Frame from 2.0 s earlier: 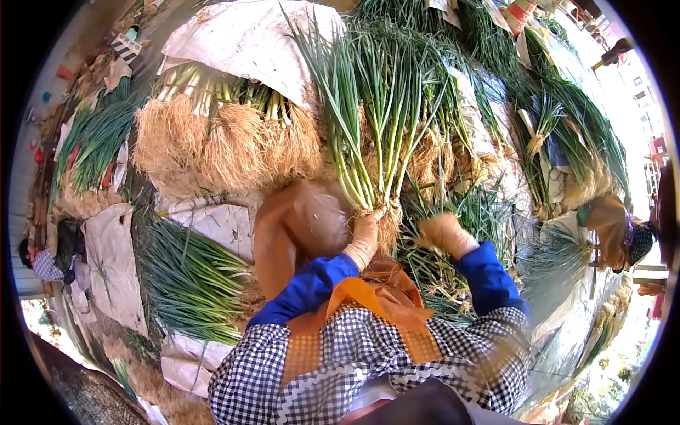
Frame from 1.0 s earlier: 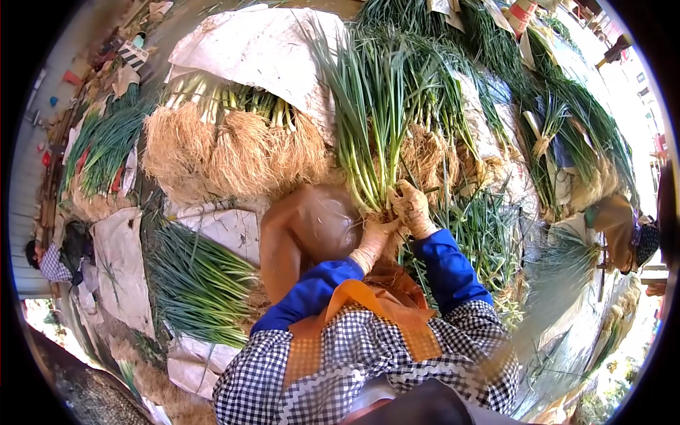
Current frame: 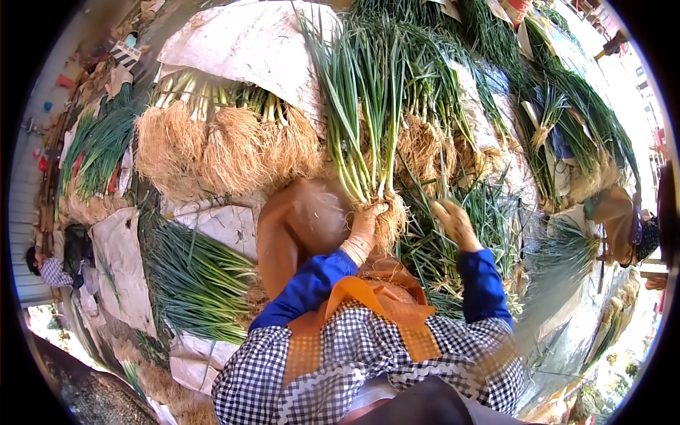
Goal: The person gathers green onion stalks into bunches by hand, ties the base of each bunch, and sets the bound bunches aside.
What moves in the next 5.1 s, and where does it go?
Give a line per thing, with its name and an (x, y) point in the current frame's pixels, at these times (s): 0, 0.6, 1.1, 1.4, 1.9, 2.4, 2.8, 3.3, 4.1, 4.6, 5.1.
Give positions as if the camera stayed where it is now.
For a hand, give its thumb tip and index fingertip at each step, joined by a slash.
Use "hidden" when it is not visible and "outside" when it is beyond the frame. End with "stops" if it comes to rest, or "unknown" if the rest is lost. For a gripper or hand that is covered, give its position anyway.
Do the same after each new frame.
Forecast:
left hand: (384, 205)/(386, 196) (374, 204)/(381, 195) (372, 205)/(380, 198) (371, 206)/(376, 200) (355, 205)/(367, 196) (359, 203)/(374, 198) (361, 207)/(369, 202) (363, 210)/(374, 206) (354, 208)/(369, 206) stops
right hand: (435, 212)/(435, 210) (401, 178)/(399, 178) (393, 185)/(393, 179) (386, 161)/(385, 143) (382, 172)/(380, 175) (394, 183)/(391, 181) (401, 160)/(397, 154) (365, 159)/(367, 171) (372, 159)/(365, 159) (363, 163)/(361, 161) (425, 246)/(424, 253)

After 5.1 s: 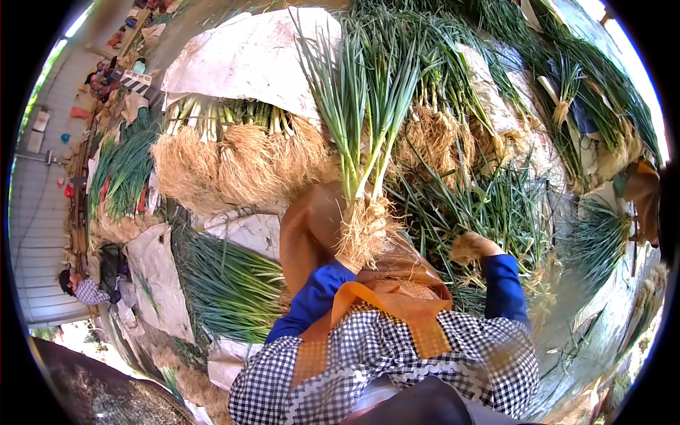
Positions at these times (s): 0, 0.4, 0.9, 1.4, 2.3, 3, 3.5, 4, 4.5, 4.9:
bunch of green onions: (363, 151) (370, 145) (300, 148) (339, 172) (405, 172) (354, 237) (280, 192) (228, 173) (103, 294) (239, 314)
left hand: (363, 207)/(378, 205) (383, 216)/(388, 206) (260, 217)/(282, 200) (324, 235)/(341, 222) (403, 222)/(415, 216) (300, 285)/(319, 256) (207, 173)/(212, 163) (120, 172)/(139, 140) (116, 351)/(114, 351) (253, 316)/(256, 312)
right hand: (445, 243)/(444, 249) (384, 182)/(377, 164) (432, 205)/(429, 210) (431, 205)/(420, 220) (411, 200)/(403, 176) (459, 152)/(455, 148) (412, 235)/(406, 233) (303, 208)/(287, 184) (438, 217)/(443, 216) (446, 230)/(447, 227)

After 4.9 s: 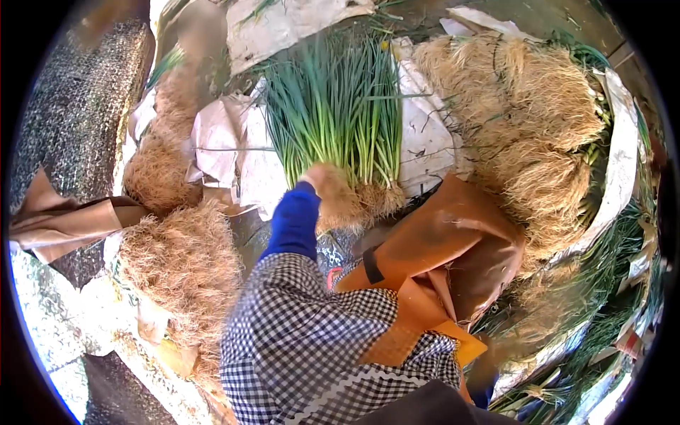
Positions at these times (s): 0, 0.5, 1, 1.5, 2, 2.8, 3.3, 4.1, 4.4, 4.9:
bunch of green onions: (319, 138) (343, 144) (351, 142) (352, 135) (352, 135) hidden hidden hidden hidden hidden
left hand: (331, 162)/(334, 163) (359, 184)/(361, 184) (363, 173)/(372, 166) (362, 169)/(374, 160) (369, 172)/(379, 164) (361, 174)/(366, 174) (388, 171)/(397, 172) (509, 323)/(511, 316) (507, 311)/(509, 305) (512, 316)/(512, 310)
right hand: (475, 336)/(476, 335) (465, 339)/(464, 331) (518, 301)/(518, 299) (382, 186)/(382, 181) (410, 202)/(412, 204) (477, 236)/(471, 246) (525, 325)/(520, 333) (544, 308)/(535, 305) (540, 307)/(529, 306) (544, 305)/(538, 311)

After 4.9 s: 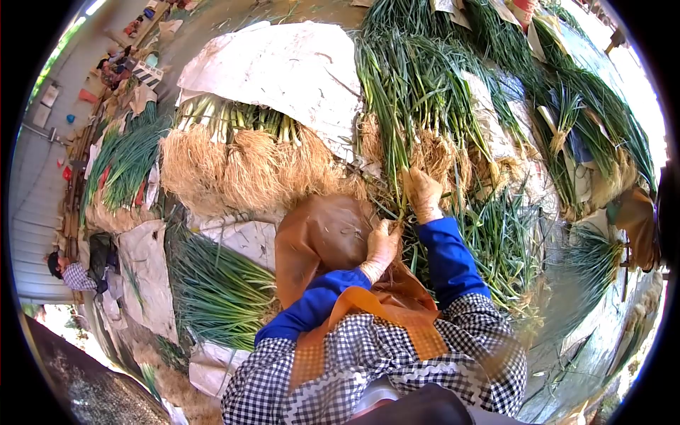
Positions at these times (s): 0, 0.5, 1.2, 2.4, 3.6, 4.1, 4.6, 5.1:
bunch of green onions: (395, 165) (384, 162) (400, 172) (381, 157) (363, 153) (365, 157) (393, 168) (395, 166)
left hand: (398, 225)/(394, 222) (388, 217)/(392, 213) (392, 224)/(396, 220) (392, 208)/(401, 205) (381, 204)/(389, 204) (389, 208)/(393, 209) (403, 228)/(403, 224) (401, 229)/(402, 221)
right hand: (403, 173)/(411, 182) (454, 225)/(458, 222) (411, 221)/(406, 224) (450, 252)/(461, 237) (441, 241)/(439, 244) (408, 185)/(403, 192) (410, 204)/(416, 213) (437, 225)/(445, 222)

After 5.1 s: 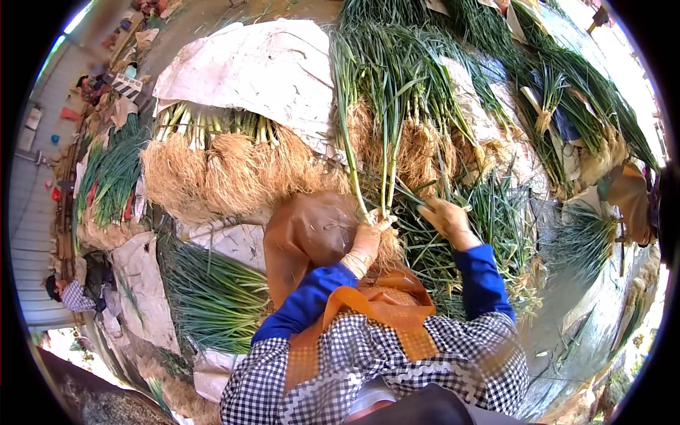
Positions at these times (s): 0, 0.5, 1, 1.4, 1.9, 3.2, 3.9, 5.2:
bunch of green onions: (376, 157) (370, 157) (371, 161) (372, 157) (364, 152) (349, 146) (400, 167) (393, 163)
left hand: (388, 221)/(389, 212) (372, 216)/(381, 208) (379, 219)/(379, 215) (379, 221)/(381, 216) (365, 206)/(381, 198) (370, 204)/(371, 200) (411, 236)/(412, 228) (394, 229)/(392, 214)
right hand: (424, 213)/(433, 210) (394, 164)/(385, 169) (395, 206)/(395, 214) (400, 210)/(405, 203) (446, 250)/(449, 245) (409, 170)/(425, 167) (415, 186)/(429, 161) (440, 204)/(444, 192)

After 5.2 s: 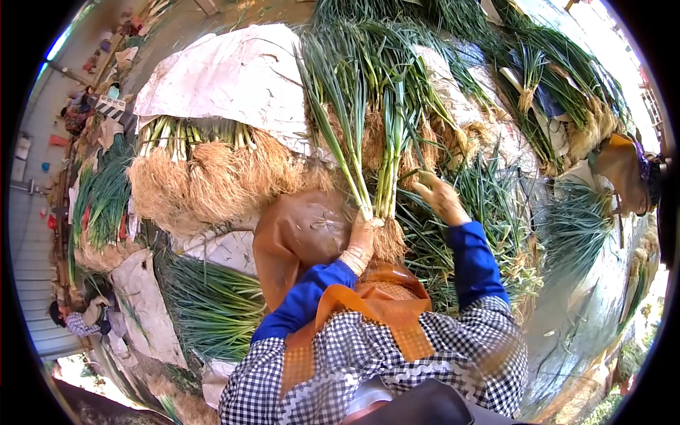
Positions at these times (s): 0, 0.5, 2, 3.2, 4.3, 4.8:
left hand: (380, 221)/(376, 206) (391, 231)/(384, 216) (385, 215)/(383, 206) (362, 206)/(369, 200) (371, 208)/(373, 201) (381, 211)/(381, 205)
right hand: (424, 191)/(428, 179) (397, 158)/(398, 163) (386, 163)/(394, 166) (410, 166)/(415, 162) (399, 167)/(403, 168) (396, 150)/(390, 160)

